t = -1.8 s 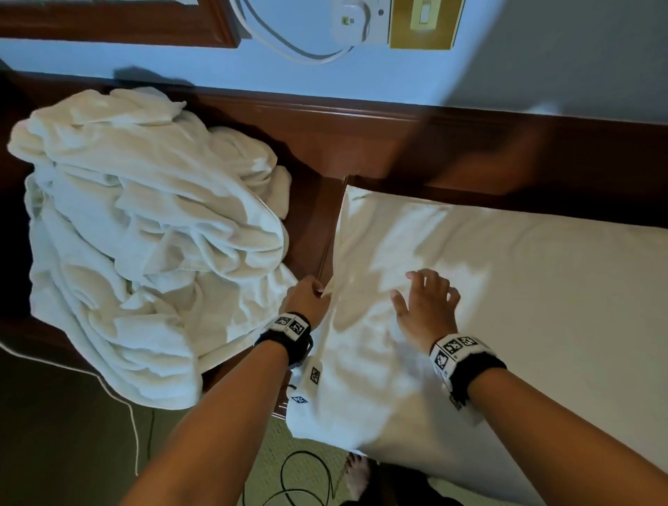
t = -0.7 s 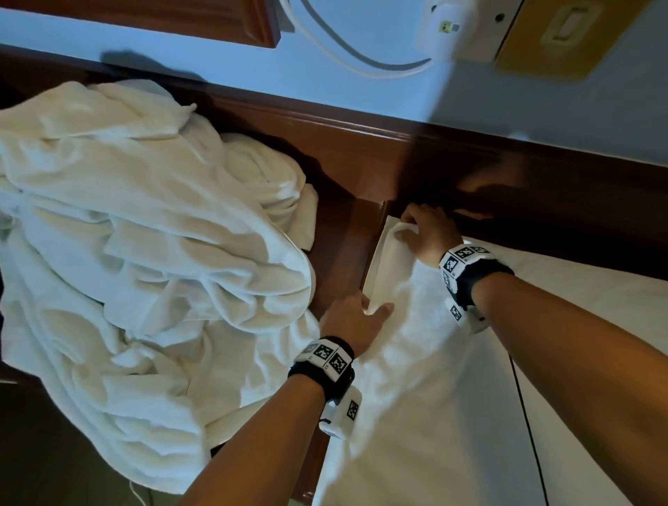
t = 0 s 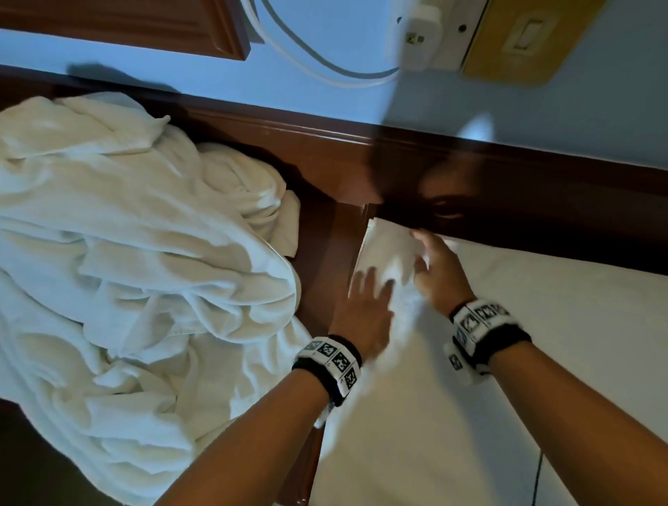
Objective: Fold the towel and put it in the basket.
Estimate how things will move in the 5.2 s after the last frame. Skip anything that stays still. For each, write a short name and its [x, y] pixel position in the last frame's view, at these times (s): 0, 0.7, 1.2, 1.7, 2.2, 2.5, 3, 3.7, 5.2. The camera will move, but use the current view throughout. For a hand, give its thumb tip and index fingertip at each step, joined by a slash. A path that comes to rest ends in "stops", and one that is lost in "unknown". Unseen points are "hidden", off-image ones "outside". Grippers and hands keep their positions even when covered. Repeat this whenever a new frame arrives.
white towel with gold hotel lettering: [532, 402] [553, 406] [553, 406] [553, 406] [537, 396] [529, 373] [548, 410] [610, 440] [533, 350]
left hand: [393, 311]/[390, 276] [417, 295]/[412, 256] [438, 367]/[443, 325] [489, 475]/[478, 487] outside outside outside [529, 463]/[498, 445] [624, 364]/[603, 313]
right hand: [415, 259]/[413, 232] [480, 312]/[499, 282] [454, 377]/[459, 335] outside/[558, 490] outside outside outside outside outside

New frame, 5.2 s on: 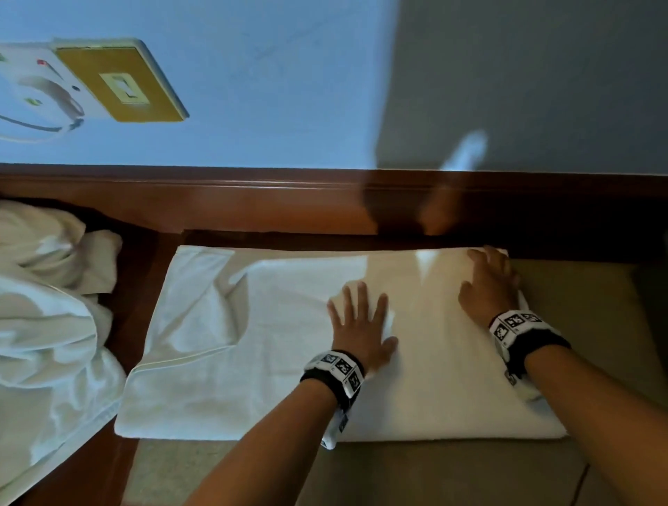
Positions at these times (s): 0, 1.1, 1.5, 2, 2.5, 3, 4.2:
white towel with gold hotel lettering: [339, 339] [348, 342] [348, 342] [348, 342] [329, 340] [324, 337] [316, 342]
left hand: [395, 338]/[382, 295] [413, 335]/[388, 291] [326, 351]/[311, 324] [205, 315]/[208, 280] [189, 276]/[189, 266] [180, 247]/[174, 250] [158, 382]/[134, 371]
right hand: [469, 287]/[472, 254] [450, 355]/[463, 318] [383, 362]/[397, 326] [246, 330]/[265, 297] [243, 277]/[254, 265] [251, 251]/[255, 248] [221, 371]/[240, 333]

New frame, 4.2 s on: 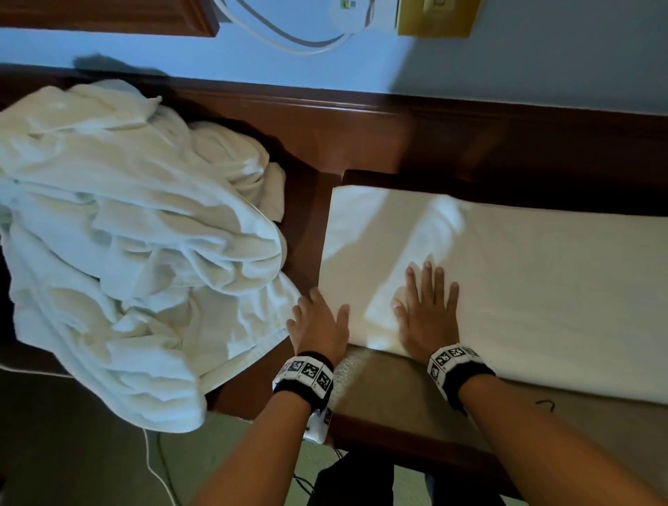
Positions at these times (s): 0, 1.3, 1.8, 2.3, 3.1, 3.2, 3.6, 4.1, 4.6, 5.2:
white towel with gold hotel lettering: [511, 287] [574, 297] [599, 296] [597, 299] [600, 295] [596, 297] [607, 302] stops
left hand: [345, 305]/[315, 293] [459, 371]/[453, 321] [518, 367]/[514, 325] [500, 327]/[490, 287] [502, 329]/[493, 286] [503, 329]/[491, 286] [512, 336]/[494, 295] [496, 289]/[483, 250] [507, 249]/[498, 213] [581, 327]/[549, 285]
right hand: [399, 304]/[413, 272] [493, 257]/[489, 261] [525, 274]/[534, 274] [531, 225]/[543, 238] [549, 247]/[551, 274] [534, 270]/[554, 282] [563, 286]/[577, 292] [519, 304]/[540, 267] [523, 301]/[542, 266] outside

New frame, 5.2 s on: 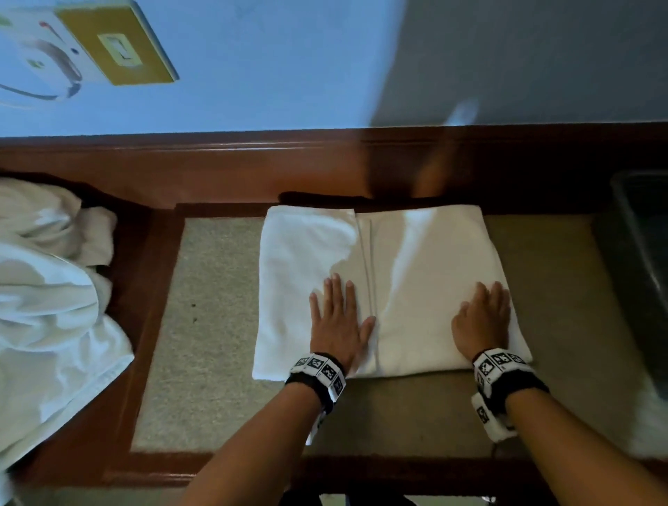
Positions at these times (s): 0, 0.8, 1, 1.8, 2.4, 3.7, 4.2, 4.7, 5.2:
white towel with gold hotel lettering: [386, 292] [365, 291] [338, 291] [318, 291] [318, 292] [318, 292] [314, 291] [272, 287] [295, 301]
left hand: [372, 316]/[349, 283] [361, 299]/[353, 283] [324, 279]/[334, 285] [267, 283]/[266, 290] [289, 254]/[285, 224] [292, 331]/[281, 298] [358, 379]/[337, 310] [283, 312]/[294, 272] [304, 231]/[315, 197]
right hand: [468, 306]/[481, 286] [435, 281]/[445, 266] [366, 278]/[368, 255] [317, 305]/[329, 267] [326, 306]/[343, 269] [343, 325]/[363, 289] [346, 310]/[370, 298] [321, 309]/[350, 245] [315, 245]/[327, 253]

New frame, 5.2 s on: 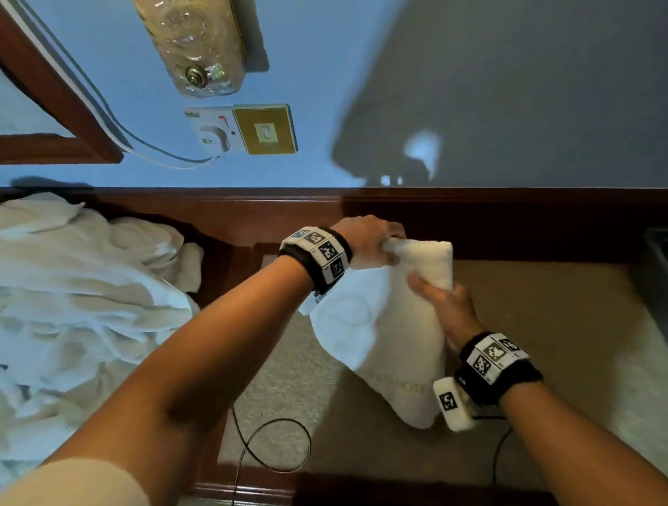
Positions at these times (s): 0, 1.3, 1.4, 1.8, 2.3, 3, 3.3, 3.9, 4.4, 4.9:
white towel with gold hotel lettering: [388, 323] [383, 340] [383, 340] [383, 340] [383, 340] [383, 339] [451, 329] outside outside outside
left hand: [398, 266]/[402, 240] [380, 310]/[378, 284] [358, 298]/[353, 273] [360, 299]/[356, 275] [361, 336]/[342, 306] [362, 329]/[353, 306] [426, 312]/[414, 282] outside outside outside
right hand: [407, 278]/[410, 285] [389, 312]/[389, 284] [405, 304]/[413, 279] [404, 300]/[411, 277] [398, 336]/[414, 308] [408, 330]/[419, 302] [481, 311]/[498, 279] outside outside outside

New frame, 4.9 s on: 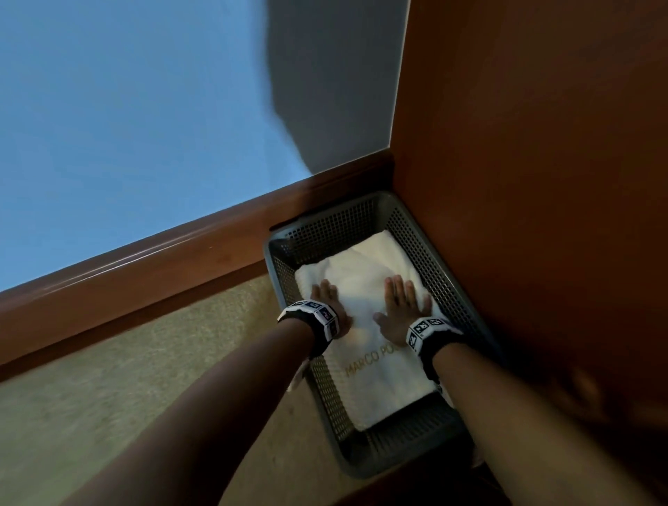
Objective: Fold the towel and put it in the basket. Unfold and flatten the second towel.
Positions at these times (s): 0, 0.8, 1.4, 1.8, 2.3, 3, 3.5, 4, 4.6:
white towel with gold hotel lettering: [371, 326] [371, 325] [363, 309] [358, 313] [358, 313] hidden hidden hidden hidden
left hand: [351, 319]/[338, 283] [336, 294]/[325, 279] [322, 255]/[318, 243] [353, 323]/[362, 282] [217, 327]/[221, 308] outside outside outside unknown
right hand: [377, 313]/[389, 280] [389, 337]/[402, 287] [370, 321]/[380, 276] [378, 329]/[392, 294] [251, 327]/[258, 311] outside outside outside unknown

